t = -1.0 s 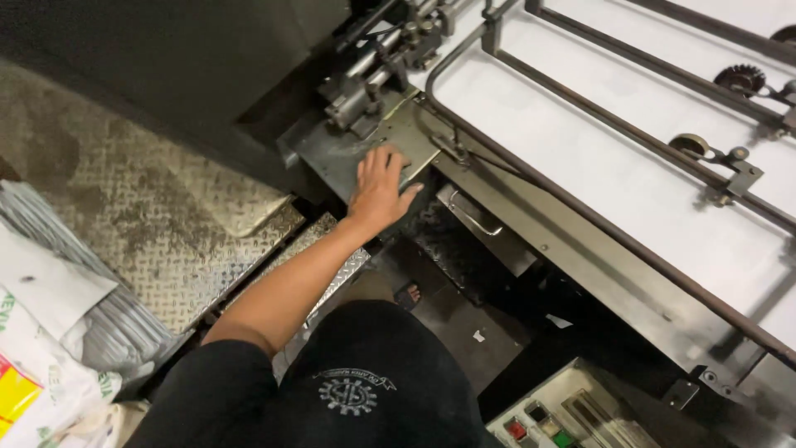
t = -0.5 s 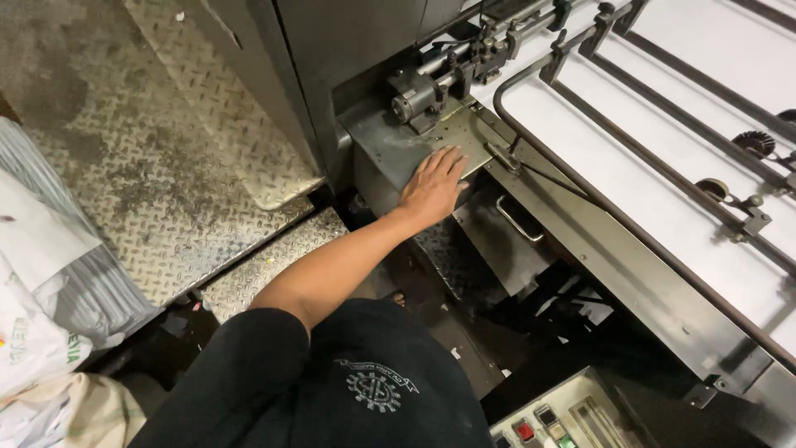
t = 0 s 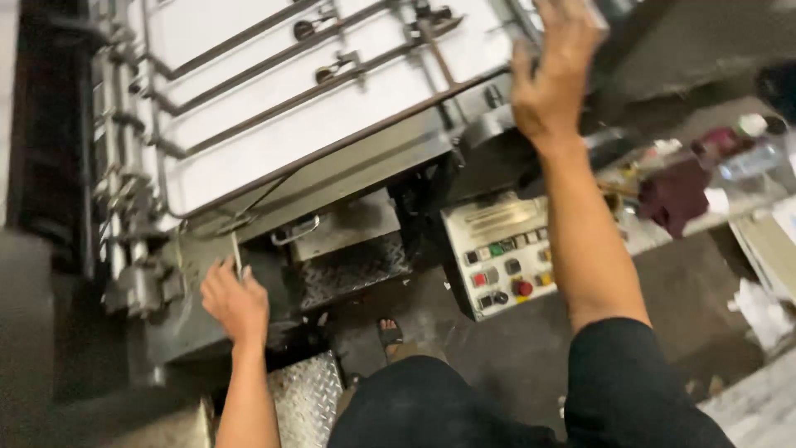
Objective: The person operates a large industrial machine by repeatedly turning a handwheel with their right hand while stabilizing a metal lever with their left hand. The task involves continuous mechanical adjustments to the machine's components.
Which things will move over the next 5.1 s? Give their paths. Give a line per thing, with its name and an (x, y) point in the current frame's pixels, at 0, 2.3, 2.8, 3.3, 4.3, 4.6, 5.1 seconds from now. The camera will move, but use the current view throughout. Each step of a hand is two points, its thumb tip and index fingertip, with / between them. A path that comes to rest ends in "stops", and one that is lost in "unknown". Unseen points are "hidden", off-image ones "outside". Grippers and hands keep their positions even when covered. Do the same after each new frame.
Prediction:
right hand: (530, 41)/outside (569, 54)/(572, 78) (577, 55)/(573, 79) (555, 52)/(565, 65) (534, 68)/(542, 76) (536, 71)/(546, 81) (522, 97)/(524, 101)

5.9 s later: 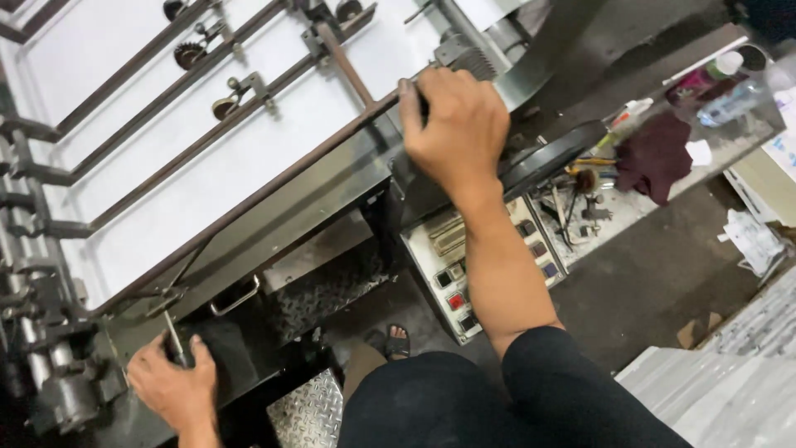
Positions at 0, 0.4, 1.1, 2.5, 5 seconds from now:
left hand: (195, 338)/(166, 343) (202, 341)/(170, 344) (199, 347)/(164, 347) (187, 352)/(150, 351) (209, 353)/(168, 369)

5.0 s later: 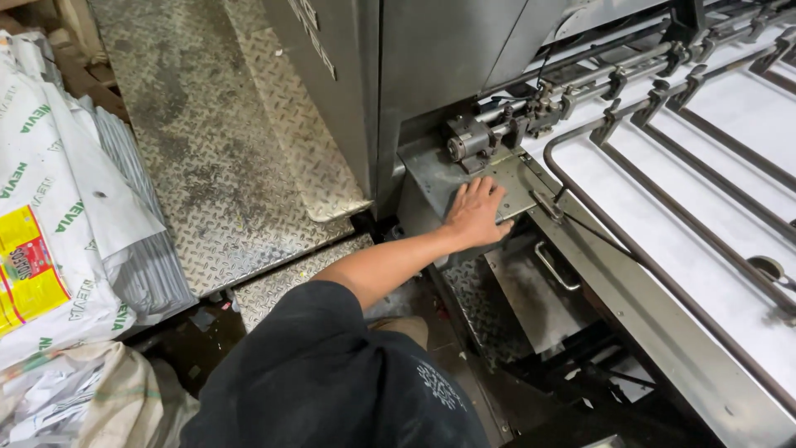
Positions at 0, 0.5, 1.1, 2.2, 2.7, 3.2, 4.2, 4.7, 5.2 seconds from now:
left hand: (509, 226)/(501, 192) (507, 227)/(500, 191) (511, 210)/(504, 179) (480, 191)/(480, 163) unknown

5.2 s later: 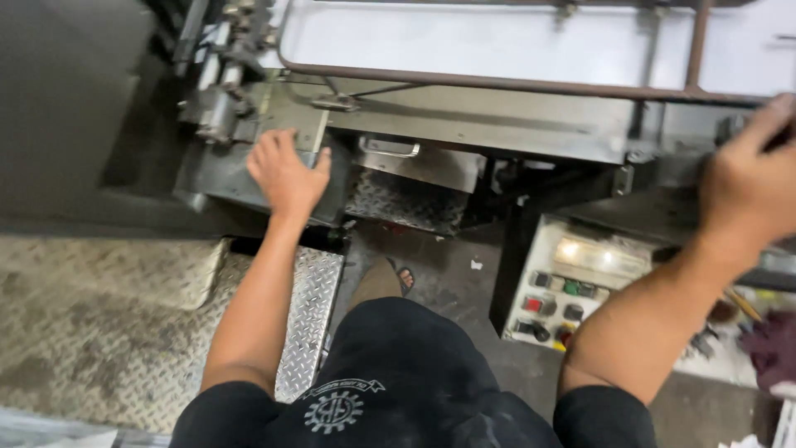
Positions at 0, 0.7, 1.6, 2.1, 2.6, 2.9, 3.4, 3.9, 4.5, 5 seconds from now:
left hand: (328, 153)/(296, 132) (328, 149)/(297, 127) (331, 150)/(301, 129) (345, 158)/(316, 138) (343, 168)/(316, 148) (344, 169)/(316, 151) (339, 161)/(328, 164) (343, 165)/(323, 167) (340, 160)/(321, 168) (342, 156)/(323, 165)
right hand: (773, 144)/(769, 138) (779, 115)/(766, 125) (778, 116)/(767, 123) outside outside outside outside (775, 119)/(767, 149) (778, 124)/(765, 152) (785, 130)/(771, 150)

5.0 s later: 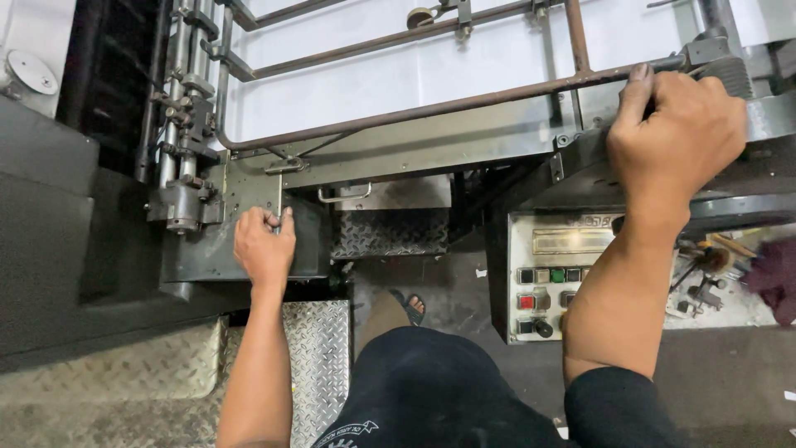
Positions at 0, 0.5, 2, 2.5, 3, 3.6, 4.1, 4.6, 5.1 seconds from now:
right hand: (650, 92)/(648, 111) (648, 107)/(647, 130) (644, 96)/(637, 122) (639, 95)/(639, 98) (643, 93)/(634, 95) (644, 94)/(638, 112) (647, 96)/(640, 116) (643, 100)/(636, 119) (639, 100)/(629, 112)

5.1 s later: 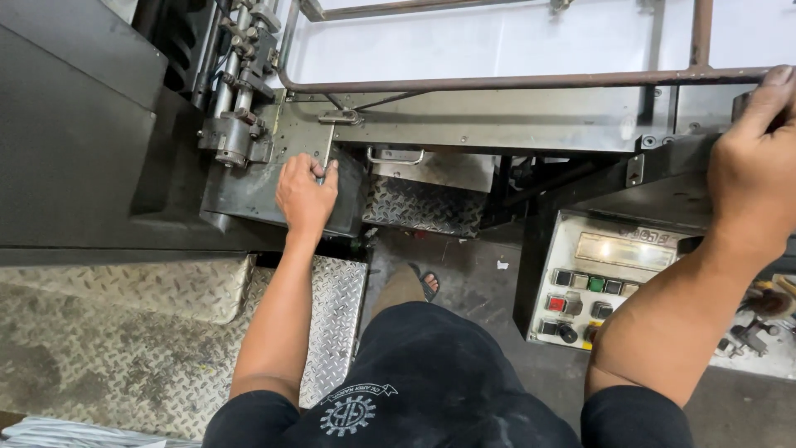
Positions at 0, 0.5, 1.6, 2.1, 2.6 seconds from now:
right hand: (774, 103)/(754, 116) (778, 98)/(753, 119) outside outside outside

